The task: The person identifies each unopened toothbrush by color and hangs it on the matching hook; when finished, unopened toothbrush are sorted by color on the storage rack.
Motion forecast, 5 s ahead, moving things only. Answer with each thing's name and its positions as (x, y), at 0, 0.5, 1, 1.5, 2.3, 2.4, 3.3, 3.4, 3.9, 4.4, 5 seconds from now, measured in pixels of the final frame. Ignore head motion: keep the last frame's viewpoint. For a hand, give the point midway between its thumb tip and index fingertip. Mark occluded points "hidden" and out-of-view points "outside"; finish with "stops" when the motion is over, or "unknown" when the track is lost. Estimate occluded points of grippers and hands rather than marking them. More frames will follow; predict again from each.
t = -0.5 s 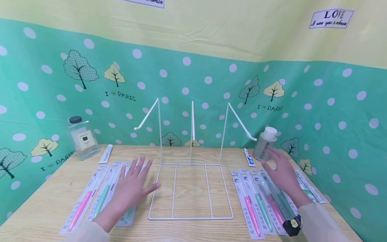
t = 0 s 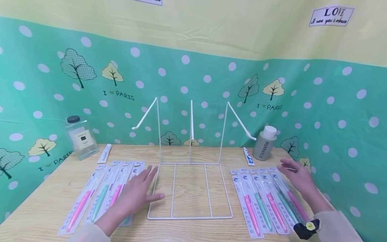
packaged pink toothbrush: (291, 198) (291, 198) (291, 198) (292, 198) (293, 193) (292, 191) (279, 169) (276, 166) (267, 165) (261, 172) (248, 172)
left hand: (157, 183) (158, 194) (158, 200) stops
right hand: (280, 163) (287, 176) (286, 185) (285, 189) (289, 187) unknown

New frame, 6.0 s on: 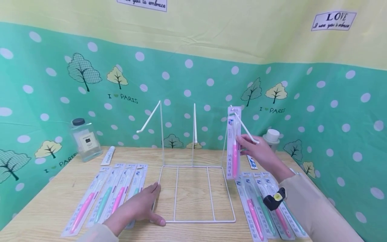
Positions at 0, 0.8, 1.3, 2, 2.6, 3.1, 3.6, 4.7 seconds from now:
packaged pink toothbrush: (234, 143) (229, 134) (227, 131) stops
right hand: (235, 140) (229, 132) (229, 131) (257, 139) (283, 168) (285, 193) (281, 200) (283, 199)

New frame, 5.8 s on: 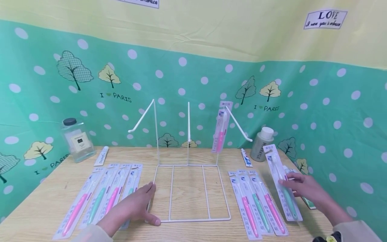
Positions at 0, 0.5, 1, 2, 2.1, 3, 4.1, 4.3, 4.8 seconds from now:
packaged green toothbrush: (282, 183) (259, 175) (229, 176) (195, 180) (194, 180) (191, 142) (187, 130) stops
right hand: (282, 181) (259, 177) (232, 179) (197, 187) (196, 184) (190, 143) (185, 134) (186, 134) (192, 134)

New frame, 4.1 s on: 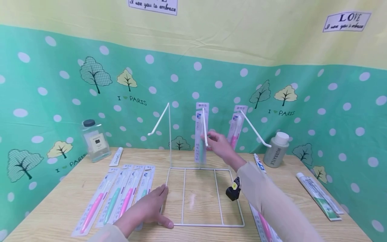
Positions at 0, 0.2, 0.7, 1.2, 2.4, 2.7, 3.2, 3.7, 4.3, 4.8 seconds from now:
packaged pink toothbrush: (284, 201) (284, 201) (284, 201) (284, 201) (284, 201) (293, 209) (294, 208) (297, 203) (303, 191) (298, 179)
right hand: (199, 137) (199, 137) (205, 138) (232, 153) (286, 198) (282, 203) (284, 204) (291, 201) (301, 190) (294, 186)

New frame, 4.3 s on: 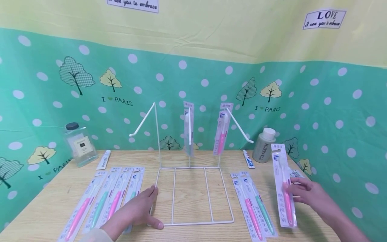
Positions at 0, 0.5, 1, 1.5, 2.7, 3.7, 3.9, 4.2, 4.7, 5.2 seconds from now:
packaged pink toothbrush: (284, 186) (276, 175) (261, 176) (248, 173) (224, 137) (223, 130) stops
right hand: (286, 184) (278, 181) (265, 182) (251, 177) (224, 140) (237, 143) (250, 151) (264, 169) (263, 194) (257, 201)

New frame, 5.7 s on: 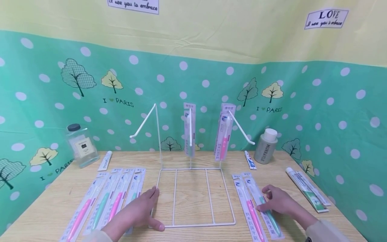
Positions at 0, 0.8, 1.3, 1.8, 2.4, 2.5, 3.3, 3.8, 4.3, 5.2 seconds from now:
packaged green toothbrush: (263, 205) (267, 202) (273, 195) (261, 184) (226, 178) (222, 176) (198, 177) (193, 154) (189, 141) (189, 133)
right hand: (259, 201) (262, 198) (271, 193) (262, 185) (230, 185) (227, 185) (201, 184) (193, 159) (188, 145) (196, 142)

